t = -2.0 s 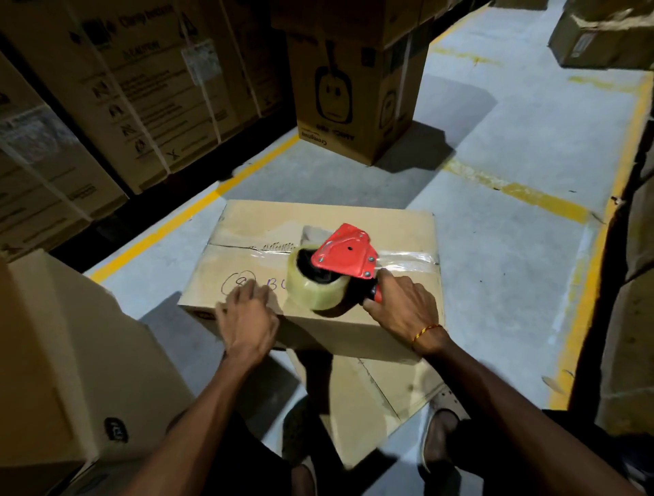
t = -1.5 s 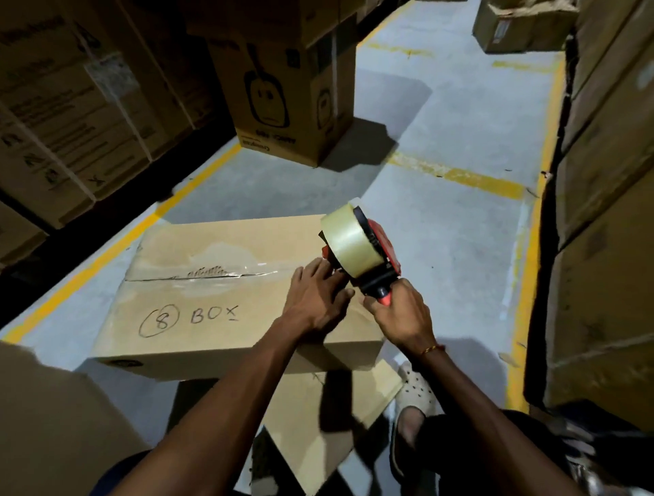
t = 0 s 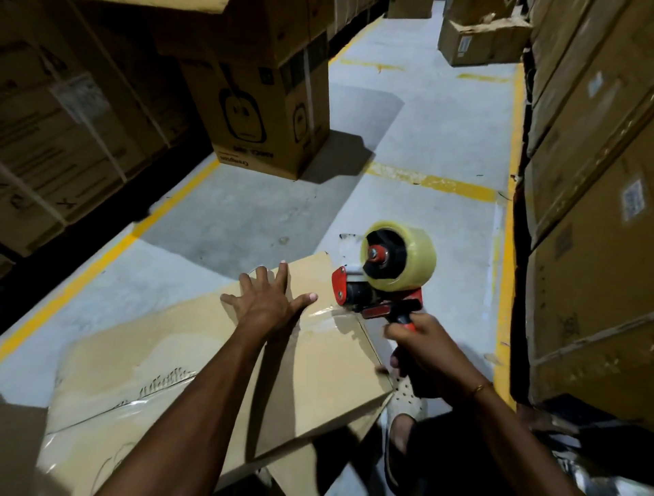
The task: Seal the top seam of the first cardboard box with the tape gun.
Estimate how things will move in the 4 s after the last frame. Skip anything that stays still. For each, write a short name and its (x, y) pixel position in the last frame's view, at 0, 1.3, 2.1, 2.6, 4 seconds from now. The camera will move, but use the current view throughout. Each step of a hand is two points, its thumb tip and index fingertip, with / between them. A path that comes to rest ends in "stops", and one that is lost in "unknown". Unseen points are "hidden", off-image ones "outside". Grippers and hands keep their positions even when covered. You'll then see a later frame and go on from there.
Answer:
red tape gun with clear tape roll: (386, 281) (417, 258) (414, 257) (433, 267) (391, 291)
cardboard box marked "8 BOX": (217, 378) (225, 379) (222, 372) (208, 386) (246, 376)
left hand: (314, 292)/(281, 263) (324, 305)/(284, 266) (355, 284)/(329, 265) (373, 367)/(362, 321) (273, 355)/(237, 326)
right hand: (384, 332)/(387, 333) (394, 279)/(395, 280) (392, 280)/(392, 285) (393, 293)/(394, 294) (371, 331)/(372, 337)

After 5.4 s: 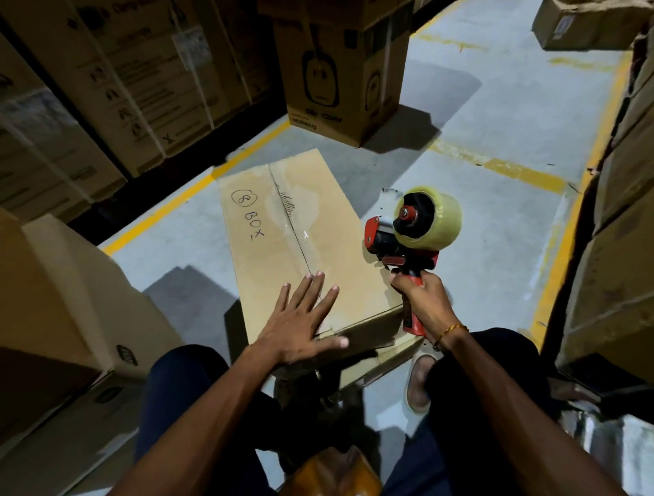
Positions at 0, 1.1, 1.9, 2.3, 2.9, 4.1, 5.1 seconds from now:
red tape gun with clear tape roll: (412, 243) (457, 251) (393, 258) (372, 263) (344, 264) (326, 260) (311, 289)
cardboard box marked "8 BOX": (305, 251) (343, 254) (343, 256) (326, 259) stops
left hand: (345, 340)/(335, 284) (294, 273)/(281, 262) (297, 262)/(284, 252) (313, 230)/(337, 239) (274, 254)/(306, 263) (295, 305)/(294, 297) (236, 284)/(236, 292)
right hand: (392, 275)/(394, 279) (419, 285)/(420, 289) (385, 303)/(385, 303) (361, 308)/(370, 313) (354, 292)/(373, 273) (352, 294)/(355, 262) (340, 320)/(337, 287)

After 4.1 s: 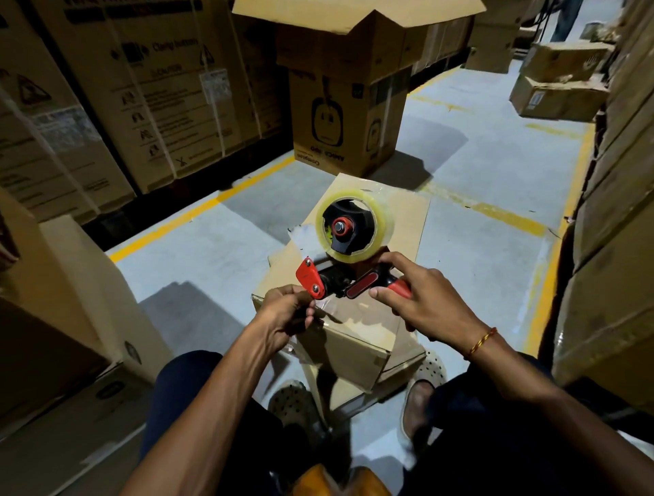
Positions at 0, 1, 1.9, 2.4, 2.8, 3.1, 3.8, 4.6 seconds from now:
red tape gun with clear tape roll: (347, 258) (328, 289) (327, 291) (332, 291) (330, 296) (329, 298) (305, 286) (310, 278)
left hand: (309, 308)/(309, 299) (250, 289)/(249, 295) (245, 282)/(247, 288) (248, 285)/(248, 292) (251, 289)/(247, 296) (249, 290)/(254, 302) (248, 289)/(250, 282) (253, 258)/(249, 274)
right hand: (371, 289)/(374, 262) (355, 319)/(352, 289) (352, 322)/(349, 289) (354, 327)/(353, 296) (353, 328)/(351, 296) (355, 328)/(351, 298) (333, 316)/(324, 287) (342, 304)/(330, 270)

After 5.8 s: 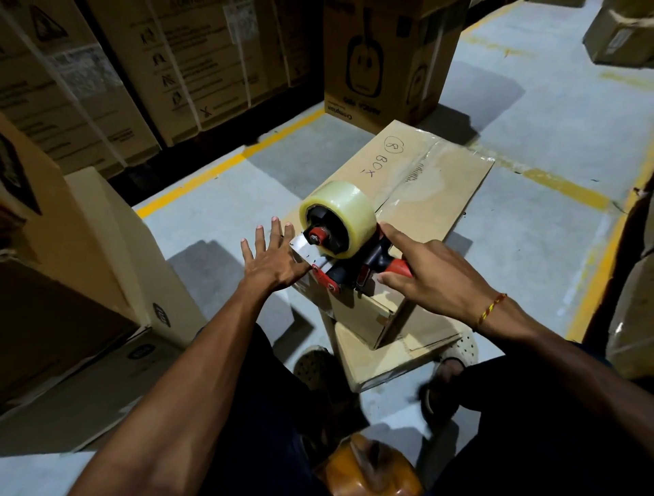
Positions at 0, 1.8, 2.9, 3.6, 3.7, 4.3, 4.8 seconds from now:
red tape gun with clear tape roll: (342, 245) (352, 274) (372, 280) (371, 266) (361, 254) (381, 270) (385, 272)
left hand: (313, 262)/(288, 223) (309, 270)/(289, 221) (327, 274)/(331, 286) (314, 277)/(321, 263) (311, 258)/(316, 252) (319, 255)/(313, 256) (323, 250)/(317, 254)
right hand: (379, 273)/(381, 217) (391, 307)/(399, 244) (412, 317)/(417, 247) (401, 306)/(414, 241) (388, 294)/(406, 232) (414, 311)/(430, 247) (416, 310)/(431, 244)

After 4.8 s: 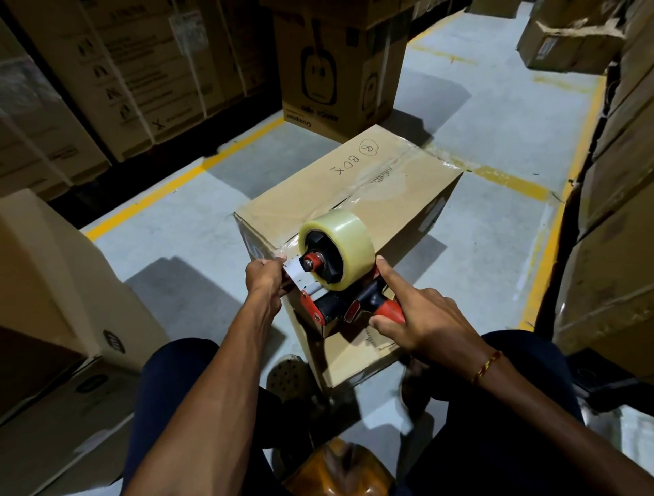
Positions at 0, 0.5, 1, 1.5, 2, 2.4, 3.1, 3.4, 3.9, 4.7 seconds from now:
red tape gun with clear tape roll: (339, 277) (343, 283) (345, 287) (348, 285) (411, 261) (402, 244) (403, 185) (415, 170) (420, 170) (349, 185)
left hand: (282, 259)/(276, 264) (282, 257)/(276, 265) (298, 221)/(299, 239) (341, 214)/(336, 240) (311, 282)/(313, 267) (337, 288)/(312, 274) (354, 217)/(341, 204) (374, 202)/(364, 183) (383, 193)/(370, 191) (282, 240)/(261, 221)
right hand: (370, 311)/(380, 246) (376, 318)/(383, 257) (375, 318)/(383, 259) (372, 315)/(379, 257) (431, 292)/(424, 274) (403, 263)/(402, 251) (393, 199)/(394, 199) (404, 189)/(406, 187) (409, 192)/(417, 182) (370, 223)/(391, 169)

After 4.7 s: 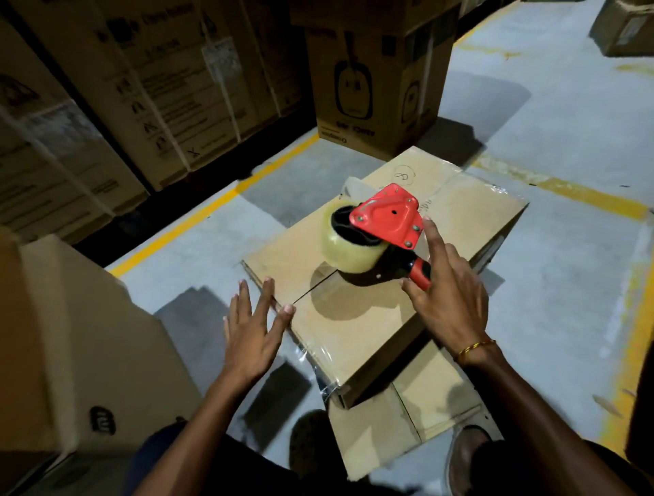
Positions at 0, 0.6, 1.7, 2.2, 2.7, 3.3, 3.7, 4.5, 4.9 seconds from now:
red tape gun with clear tape roll: (376, 235) (360, 244) (361, 255) stops
strip of clear tape: (298, 346) (298, 346) (303, 341) (299, 342) (299, 337) (282, 339) (265, 335) (221, 325) (281, 332)
left hand: (291, 303)/(270, 275) (273, 292)/(266, 308) (334, 368)/(325, 379) (335, 369)/(336, 377) (283, 332)/(274, 342) (280, 298)/(277, 269) (268, 296)/(276, 270) (216, 300)/(255, 257) (232, 295)/(258, 255)
right hand: (403, 281)/(431, 216) (390, 280)/(408, 243) (358, 385)/(354, 371) (340, 373)/(342, 390) (338, 374)/(351, 392) (298, 399)/(297, 390) (269, 404)/(264, 397) (199, 368)/(207, 385) (326, 370)/(323, 387)

